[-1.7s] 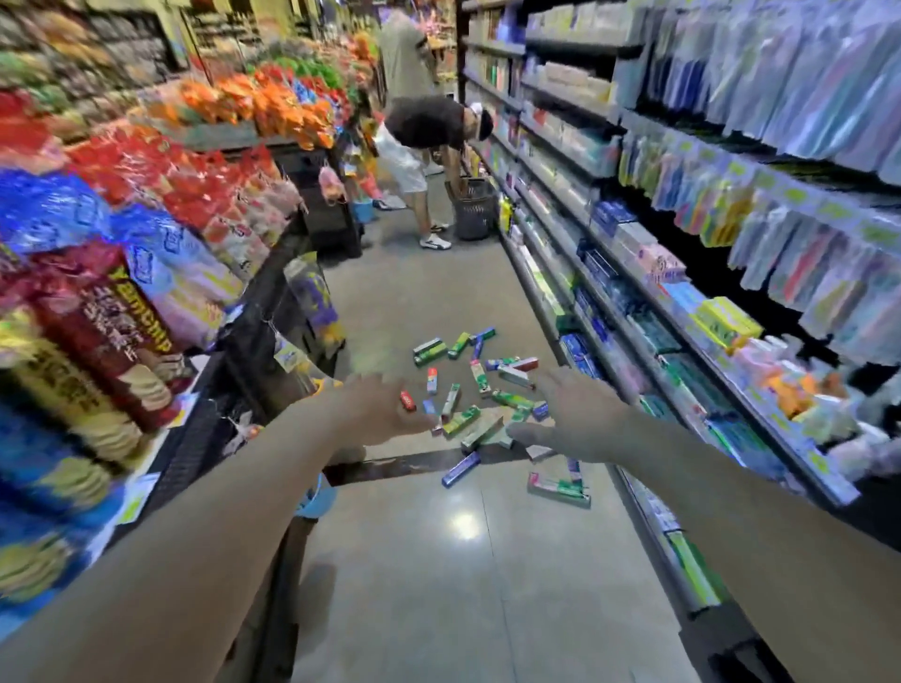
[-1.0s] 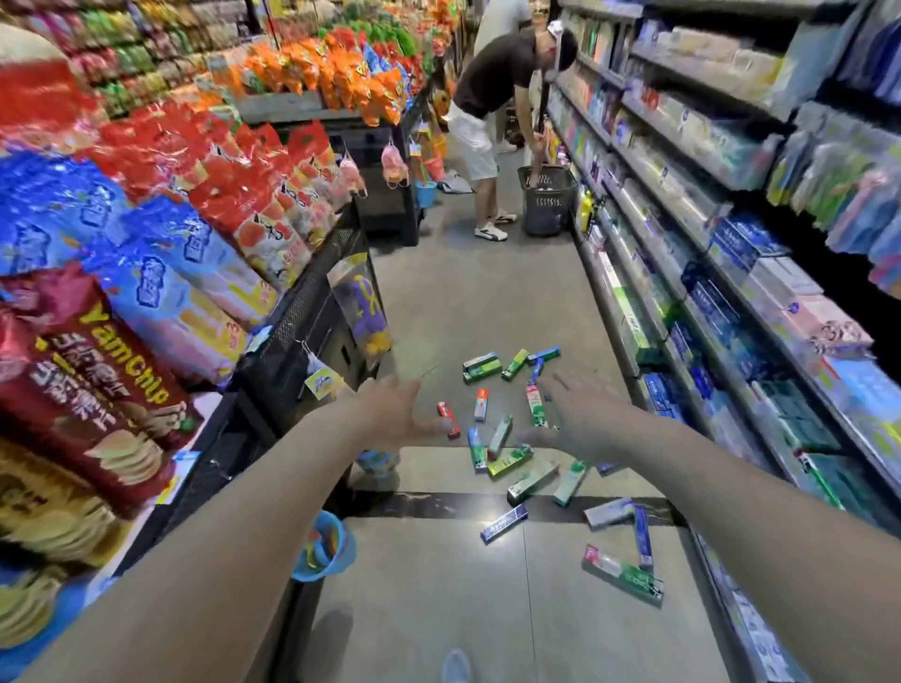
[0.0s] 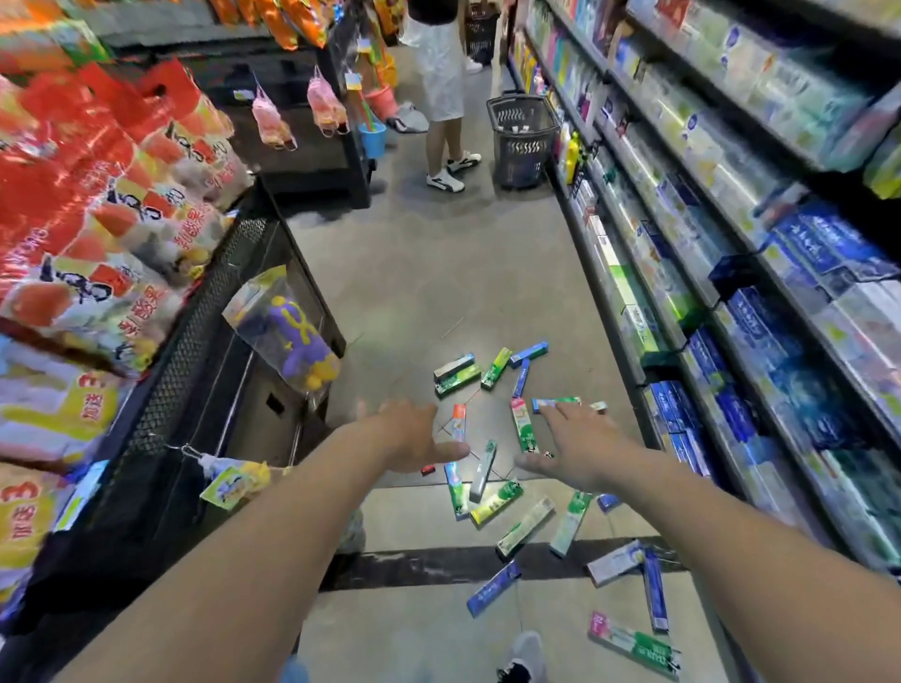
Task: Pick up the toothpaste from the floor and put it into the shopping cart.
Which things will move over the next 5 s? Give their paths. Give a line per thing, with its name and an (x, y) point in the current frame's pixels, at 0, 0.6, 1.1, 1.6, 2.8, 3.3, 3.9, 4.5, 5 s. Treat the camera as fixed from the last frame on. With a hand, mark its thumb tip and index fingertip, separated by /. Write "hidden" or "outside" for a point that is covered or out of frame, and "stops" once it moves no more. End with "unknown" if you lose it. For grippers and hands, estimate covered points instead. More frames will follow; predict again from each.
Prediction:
blue and green Darlie toothpaste box: (455, 487) (455, 487) (455, 487) (455, 490) (483, 356) (522, 300) outside hidden hidden
dark blue toothpaste box: (493, 587) (493, 587) (493, 587) (490, 588) (569, 376) (616, 355) outside hidden hidden
left hand: (468, 448)/(428, 410) (479, 453)/(454, 442) (467, 499)/(453, 490) (464, 486)/(454, 466) (491, 354)/(487, 333) (532, 304)/(535, 278) outside unknown
right hand: (515, 453)/(543, 397) (510, 471)/(541, 473) (490, 557)/(504, 571) (488, 565)/(526, 572) (557, 358)/(595, 327) (613, 325)/(681, 292) outside unknown

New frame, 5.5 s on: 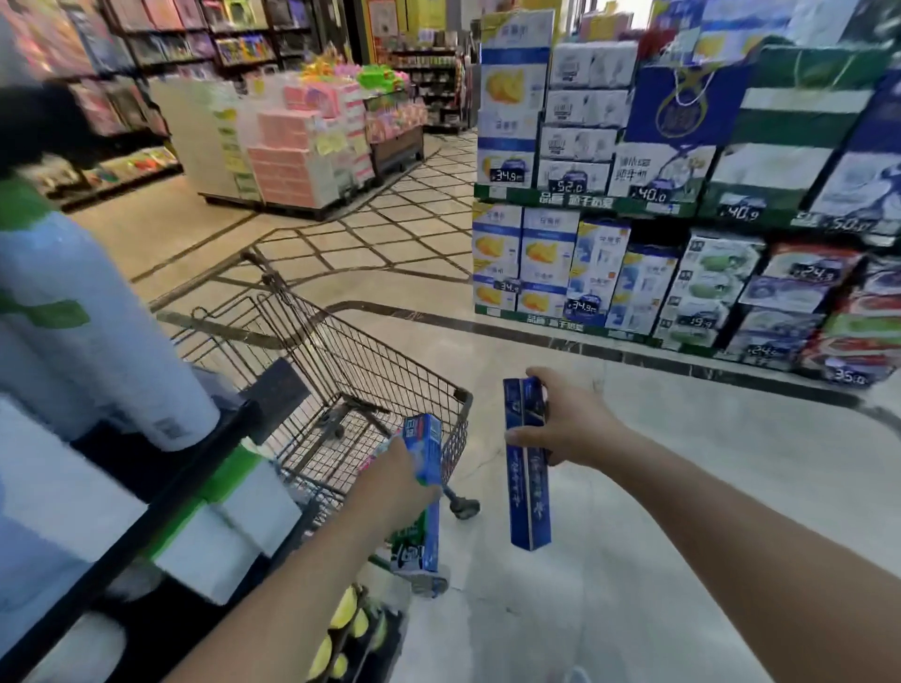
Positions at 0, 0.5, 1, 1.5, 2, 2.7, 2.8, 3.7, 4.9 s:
blue and green Darlie toothpaste box: (418, 493) (413, 407) (358, 388) (356, 453) (396, 508) (388, 493) (387, 493) (387, 493) hidden
dark blue toothpaste box: (527, 462) (503, 349) (409, 328) (379, 390) (402, 462) (397, 471) (397, 471) (397, 471) hidden
left hand: (445, 482)/(401, 434) (441, 378)/(395, 357) (373, 357)/(333, 352) (359, 416)/(315, 422) (392, 476)/(354, 490) (391, 464)/(358, 477) (379, 449)/(351, 464) (314, 332)/(269, 363) unknown
right hand: (503, 438)/(525, 369) (483, 338)/(488, 295) (391, 324)/(394, 293) (362, 390)/(358, 372) (386, 465)/(382, 451) (388, 455)/(385, 449) (382, 435)/(380, 431) (308, 314)/(294, 309) unknown

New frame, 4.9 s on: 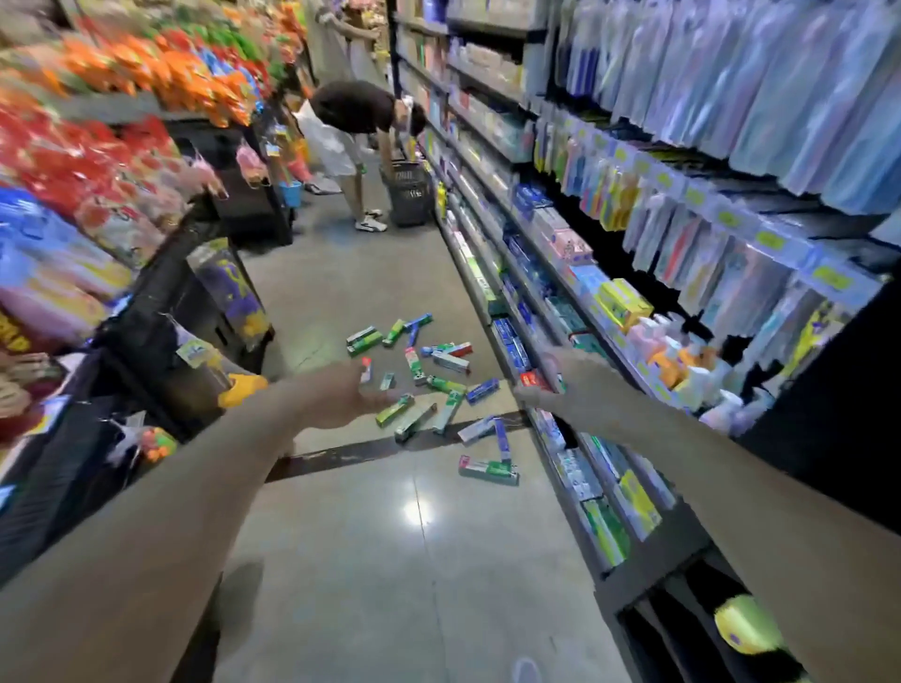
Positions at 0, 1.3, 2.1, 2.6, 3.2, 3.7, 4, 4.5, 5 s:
white and green toothpaste box with red logo: (386, 383) (386, 383) (386, 383) (386, 383) (386, 383) (384, 386) (385, 389) (385, 351) (374, 246)
pink and green Darlie toothpaste box: (415, 421) (415, 421) (415, 421) (415, 421) (415, 421) (421, 403) (425, 385) (423, 372) (414, 261)
left hand: (397, 397)/(361, 379) (309, 256)/(288, 256) (352, 254)/(340, 256) (377, 323)/(365, 326) (389, 377)/(382, 374) (389, 384)/(380, 381) (394, 391)/(383, 387) (387, 356)/(387, 355) (375, 253)/(377, 248)
right hand: (508, 390)/(541, 371) (348, 253)/(370, 235) (374, 252)/(396, 255) (399, 336)/(416, 339) (409, 404)/(427, 411) (411, 392)/(422, 394) (417, 377)/(423, 375) (414, 363)/(421, 361) (408, 249)/(414, 247)

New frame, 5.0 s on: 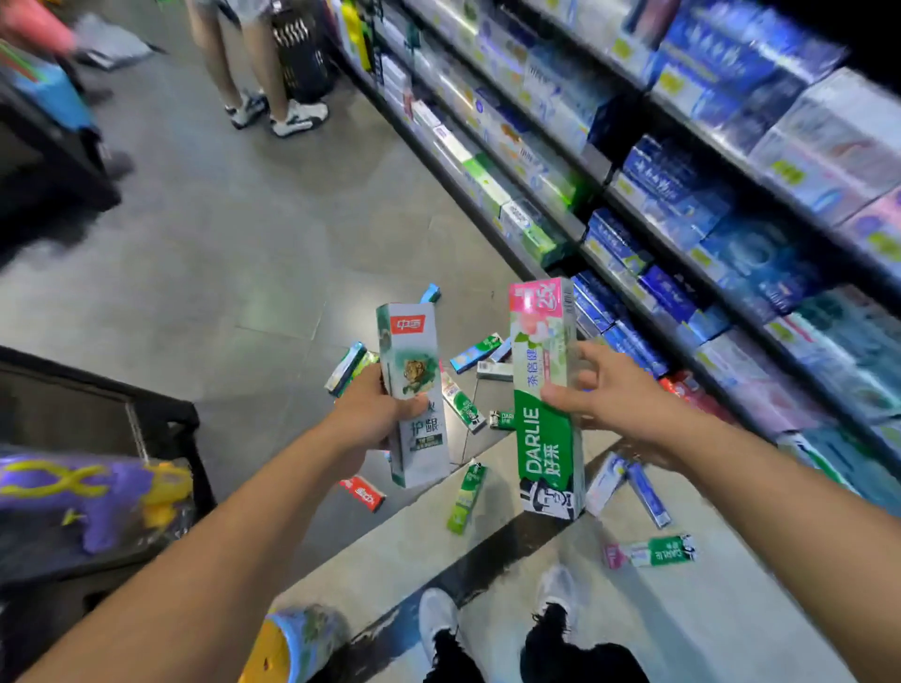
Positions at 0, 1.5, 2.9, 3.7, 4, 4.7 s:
pink and green Darlie toothpaste box: (546, 397) hidden hidden hidden hidden outside

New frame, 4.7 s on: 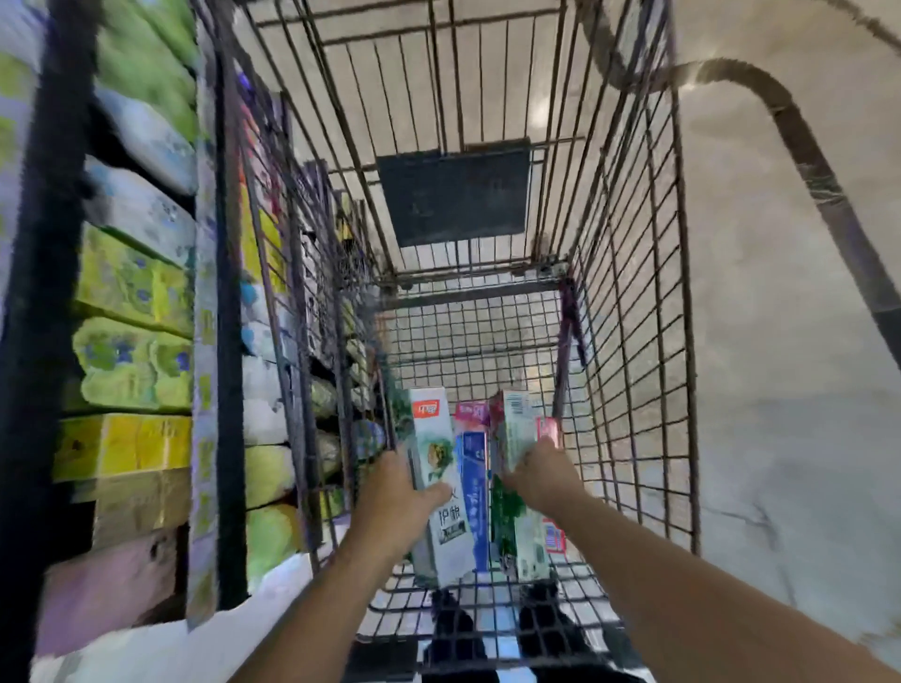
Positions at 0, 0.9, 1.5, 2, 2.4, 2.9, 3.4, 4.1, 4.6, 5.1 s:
white and green toothpaste box with red logo: (439, 486) (471, 487) (468, 502) (468, 502) (468, 502) hidden hidden hidden hidden hidden
pink and green Darlie toothpaste box: (520, 484) (502, 490) (502, 490) (502, 490) (502, 490) hidden hidden hidden hidden hidden
left hand: (446, 488)/(422, 480) (493, 492)/(448, 471) (412, 398)/(341, 360) unknown
right hand: (512, 482)/(527, 480) (516, 467)/(540, 449) (527, 376)/(560, 312) unknown

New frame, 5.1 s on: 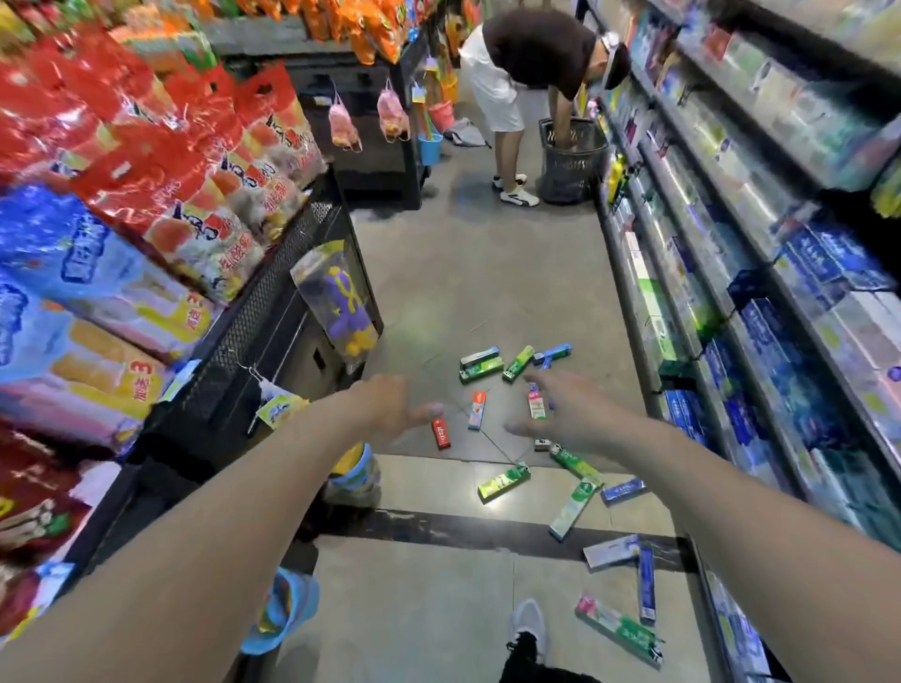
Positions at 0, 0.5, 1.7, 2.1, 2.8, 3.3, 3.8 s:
lime green Darlie toothpaste box: (503, 482) (503, 482) (503, 482) (503, 481) (503, 431) (506, 432) (510, 380)
red toothpaste box: (439, 430) (439, 430) (439, 430) (439, 430) (439, 426) (442, 421) (464, 369)
left hand: (444, 406)/(401, 403) (444, 316)/(413, 310) (462, 420)/(455, 412) (468, 428)/(460, 419) (447, 419)/(426, 410) (451, 422)/(441, 418) (467, 376)/(465, 364)
right hand: (501, 423)/(523, 371) (485, 330)/(507, 310) (490, 449)/(514, 462) (492, 469)/(517, 483) (497, 435)/(510, 427) (499, 434)/(512, 425) (504, 385)/(512, 375)

